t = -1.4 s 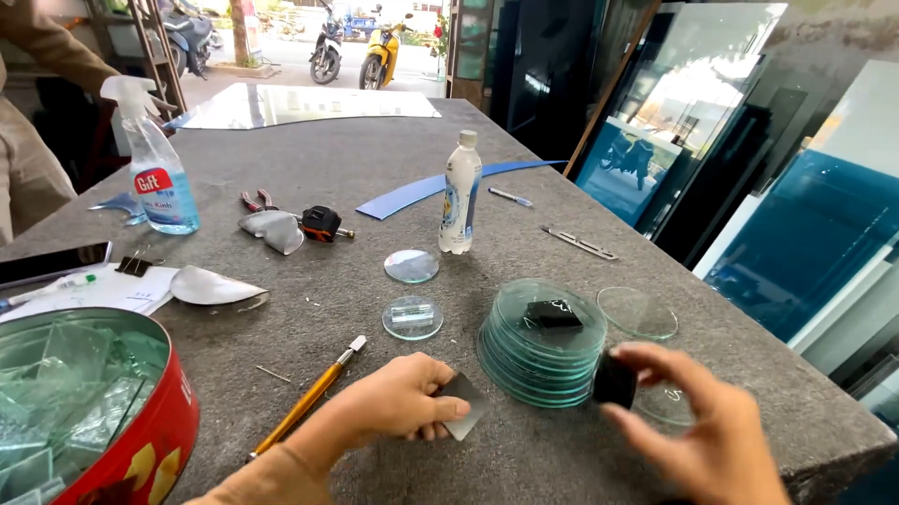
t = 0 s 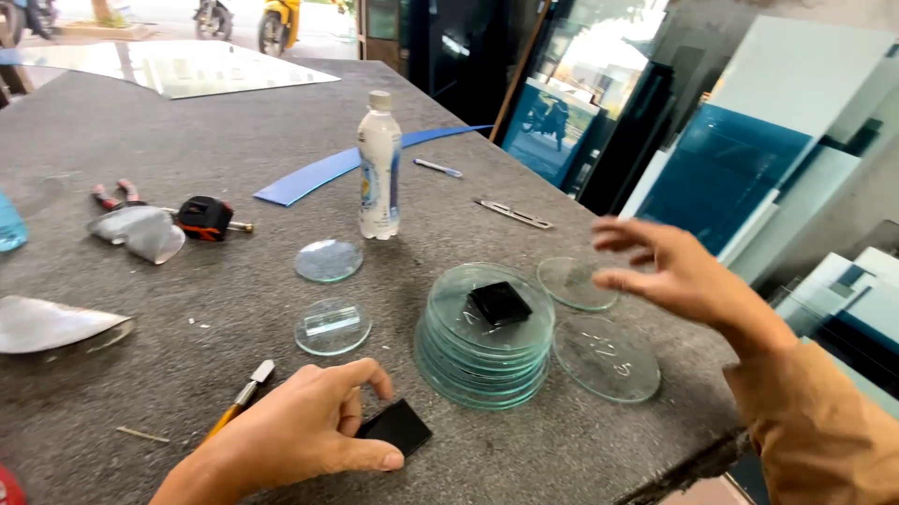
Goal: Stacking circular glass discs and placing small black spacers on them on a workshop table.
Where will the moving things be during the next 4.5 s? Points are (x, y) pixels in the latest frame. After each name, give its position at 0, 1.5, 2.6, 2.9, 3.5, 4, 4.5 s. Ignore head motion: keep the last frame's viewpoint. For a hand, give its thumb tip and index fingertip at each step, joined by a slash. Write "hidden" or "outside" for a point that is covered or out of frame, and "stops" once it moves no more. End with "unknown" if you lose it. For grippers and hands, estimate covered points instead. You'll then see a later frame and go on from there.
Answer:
glass disc with white writing: (605, 358) (595, 356) (503, 287) (498, 291) (496, 297) stops
left hand: (399, 465)/(386, 414) (513, 317)/(493, 264) (442, 272)/(442, 253) (452, 281)/(453, 255) (449, 282)/(457, 256) (461, 283)/(457, 258) (507, 337)/(459, 261)
right hand: (595, 289)/(585, 231) (586, 392)/(608, 336) (496, 329)/(525, 253) (490, 332)/(516, 254) (482, 336)/(506, 257) (540, 275)/(561, 209) (580, 311)/(557, 279)

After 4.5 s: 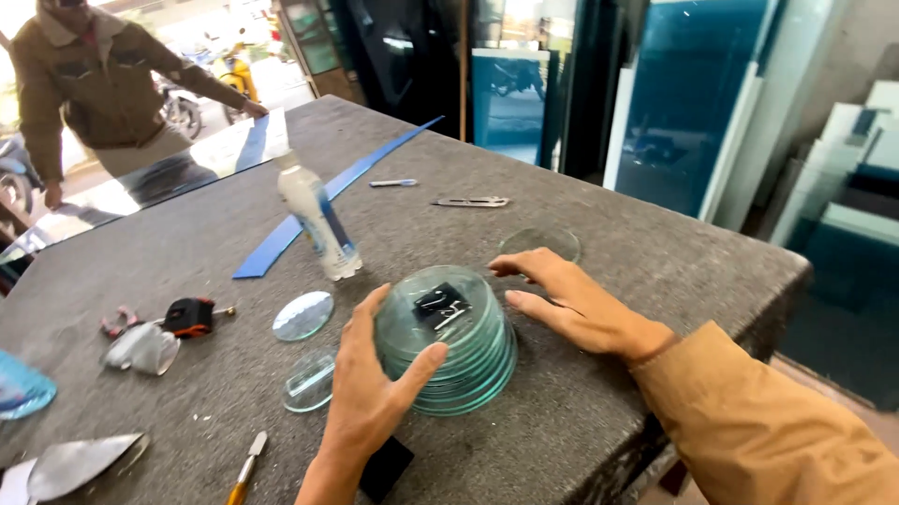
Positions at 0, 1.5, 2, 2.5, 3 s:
left hand: (442, 347)/(388, 288) (449, 349)/(390, 283) (447, 350)/(384, 284) (356, 324)/(334, 276) (395, 483)/(359, 433)
right hand: (508, 296)/(487, 269) (499, 319)/(477, 274) (497, 329)/(474, 277) (516, 261)/(500, 250) (519, 264)/(517, 252)

